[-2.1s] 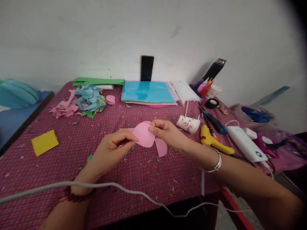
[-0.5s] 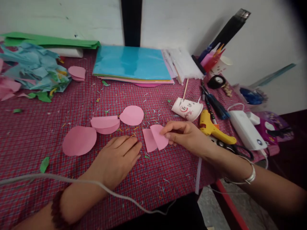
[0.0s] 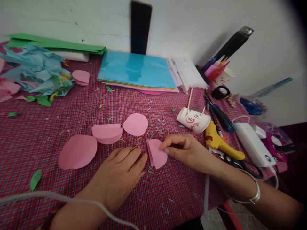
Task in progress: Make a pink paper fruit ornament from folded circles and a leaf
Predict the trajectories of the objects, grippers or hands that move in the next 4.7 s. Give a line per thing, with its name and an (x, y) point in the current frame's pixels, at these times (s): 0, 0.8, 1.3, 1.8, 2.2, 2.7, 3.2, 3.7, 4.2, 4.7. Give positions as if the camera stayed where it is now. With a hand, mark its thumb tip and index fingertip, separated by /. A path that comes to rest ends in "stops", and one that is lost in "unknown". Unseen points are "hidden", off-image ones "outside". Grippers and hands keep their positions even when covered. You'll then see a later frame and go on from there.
left hand: (142, 167)/(147, 157) (142, 167)/(147, 157) (141, 168)/(148, 156) (138, 169)/(148, 159) (138, 169)/(148, 159) (138, 170)/(148, 159) (139, 168)/(148, 157) (134, 167)/(148, 157) (137, 167)/(148, 160) (134, 167)/(151, 159)

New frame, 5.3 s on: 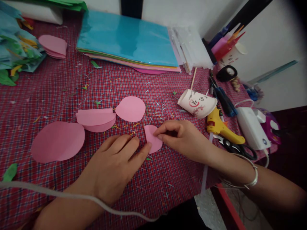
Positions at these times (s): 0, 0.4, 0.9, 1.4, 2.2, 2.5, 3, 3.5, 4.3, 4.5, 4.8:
pink paper circle: (130, 109) (130, 109) (130, 109) (130, 109) (166, 131) (177, 130) (131, 135) (143, 155) (149, 158) hidden hidden
yellow hot glue gun: (219, 126) (219, 126) (219, 126) (219, 126) (219, 126) (219, 126) (219, 126) (218, 123) outside (213, 139) (191, 131)
left hand: (129, 157)/(150, 145) (130, 157)/(148, 145) (130, 156)/(148, 145) (132, 157)/(150, 147) (168, 145)/(153, 132) (194, 144)/(183, 146) (143, 133)/(133, 109) (145, 147)/(146, 140) (146, 157)/(151, 146) (141, 160)/(152, 151) (139, 163)/(153, 152)
right hand: (161, 136)/(153, 138) (160, 136)/(154, 139) (163, 132)/(153, 135) (147, 127)/(143, 119) (167, 162)/(170, 162) (180, 162)/(187, 168) (257, 103)/(249, 95) (221, 135)/(221, 120) outside/(255, 125) (204, 153)/(190, 150) (181, 142)/(177, 140)

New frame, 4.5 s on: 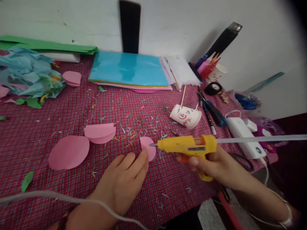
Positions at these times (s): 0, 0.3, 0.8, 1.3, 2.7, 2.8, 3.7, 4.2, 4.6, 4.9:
yellow hot glue gun: (194, 147) (177, 140) (175, 142) (177, 144) (176, 146) (177, 146) (183, 158) (185, 165) (189, 161) (184, 147)
left hand: (137, 169)/(148, 160) (135, 172)/(149, 161) (139, 171)/(149, 163) (139, 172)/(149, 164) (142, 186)/(149, 177) (142, 187)/(148, 178) (142, 193)/(152, 179) (137, 200)/(152, 181) (137, 200)/(151, 184) (140, 194)/(152, 182)
right hand: (188, 160)/(179, 158) (170, 150)/(167, 149) (169, 152)/(165, 145) (172, 155)/(167, 146) (170, 156)/(164, 146) (170, 157)/(165, 145) (175, 169)/(169, 155) (177, 177)/(170, 164) (180, 175)/(173, 162) (175, 161)/(171, 149)

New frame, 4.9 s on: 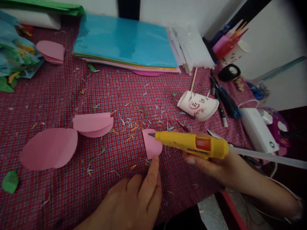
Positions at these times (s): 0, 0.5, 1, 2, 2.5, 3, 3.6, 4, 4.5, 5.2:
yellow hot glue gun: (198, 144) (187, 139) (199, 151) (205, 158) (200, 166) (202, 164) (203, 150) (205, 153) (204, 155) (203, 155)
right hand: (185, 159)/(180, 145) (177, 152)/(171, 138) (191, 166)/(182, 155) (192, 168)/(185, 153) (189, 181)/(180, 161) (190, 179)/(182, 161) (192, 163)/(186, 145) (193, 164)/(187, 147) (190, 165)/(184, 150) (190, 167)/(183, 151)

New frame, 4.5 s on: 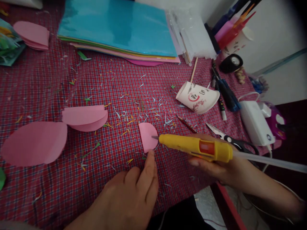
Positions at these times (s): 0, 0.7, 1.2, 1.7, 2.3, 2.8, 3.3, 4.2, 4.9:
pink paper circle: hidden hidden hidden hidden (150, 174) (132, 156) (138, 155) (160, 136) (151, 138)
yellow hot glue gun: (202, 148) (202, 148) (199, 147) (202, 150) (252, 141) (215, 116) (218, 120) stops
left hand: (140, 187)/(154, 170) (142, 186)/(154, 169) (141, 185)/(153, 169) (140, 184)/(153, 168) (135, 187)/(160, 174) (133, 152)/(131, 134) (136, 155)/(128, 156) (129, 163)/(135, 158) (124, 173)/(136, 160)
right hand: (188, 158)/(181, 144) (187, 160)/(181, 145) (183, 160)/(178, 143) (187, 162)/(183, 152) (230, 145)/(233, 125) (216, 126)/(219, 111) (168, 163)/(175, 165) (165, 130)/(167, 130) (155, 132)/(156, 134)

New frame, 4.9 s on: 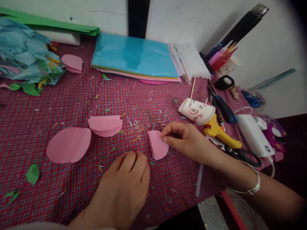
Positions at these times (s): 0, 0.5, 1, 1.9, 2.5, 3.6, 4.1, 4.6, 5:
left hand: (136, 174)/(145, 165) (137, 173)/(146, 163) (140, 183)/(146, 165) (142, 182)/(149, 163) (146, 181)/(156, 159) (139, 180)/(157, 161) (139, 180)/(156, 161) (140, 183)/(153, 165) (139, 180)/(151, 165)
right hand: (162, 139)/(164, 141) (162, 138)/(162, 140) (162, 138)/(162, 141) (162, 138)/(161, 140) (162, 138)/(160, 141) (161, 139)/(158, 140) (162, 143)/(160, 143) (163, 145)/(160, 147) (164, 139)/(161, 143)

